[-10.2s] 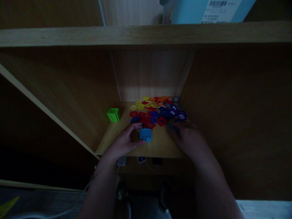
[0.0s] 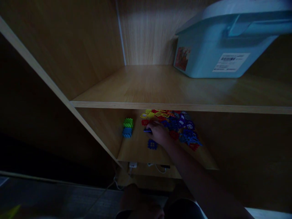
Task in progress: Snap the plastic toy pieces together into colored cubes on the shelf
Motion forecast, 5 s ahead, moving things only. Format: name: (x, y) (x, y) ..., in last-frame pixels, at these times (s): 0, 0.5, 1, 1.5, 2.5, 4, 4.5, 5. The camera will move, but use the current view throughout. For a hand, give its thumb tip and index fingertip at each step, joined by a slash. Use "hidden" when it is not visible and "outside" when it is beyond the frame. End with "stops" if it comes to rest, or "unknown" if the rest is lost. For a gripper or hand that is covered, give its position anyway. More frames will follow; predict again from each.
dark blue square toy piece: (148, 131) (164, 145) (164, 157) (166, 149) (153, 143) stops
left hand: outside/(167, 211) (144, 149)/(147, 149) (145, 138)/(144, 138) (146, 139)/(146, 139) (144, 136)/(147, 145) (144, 137)/(147, 146) stops
right hand: (147, 132)/(147, 130) (163, 147)/(159, 144) (165, 162)/(163, 157) (170, 155)/(167, 148) (156, 149)/(157, 141) stops

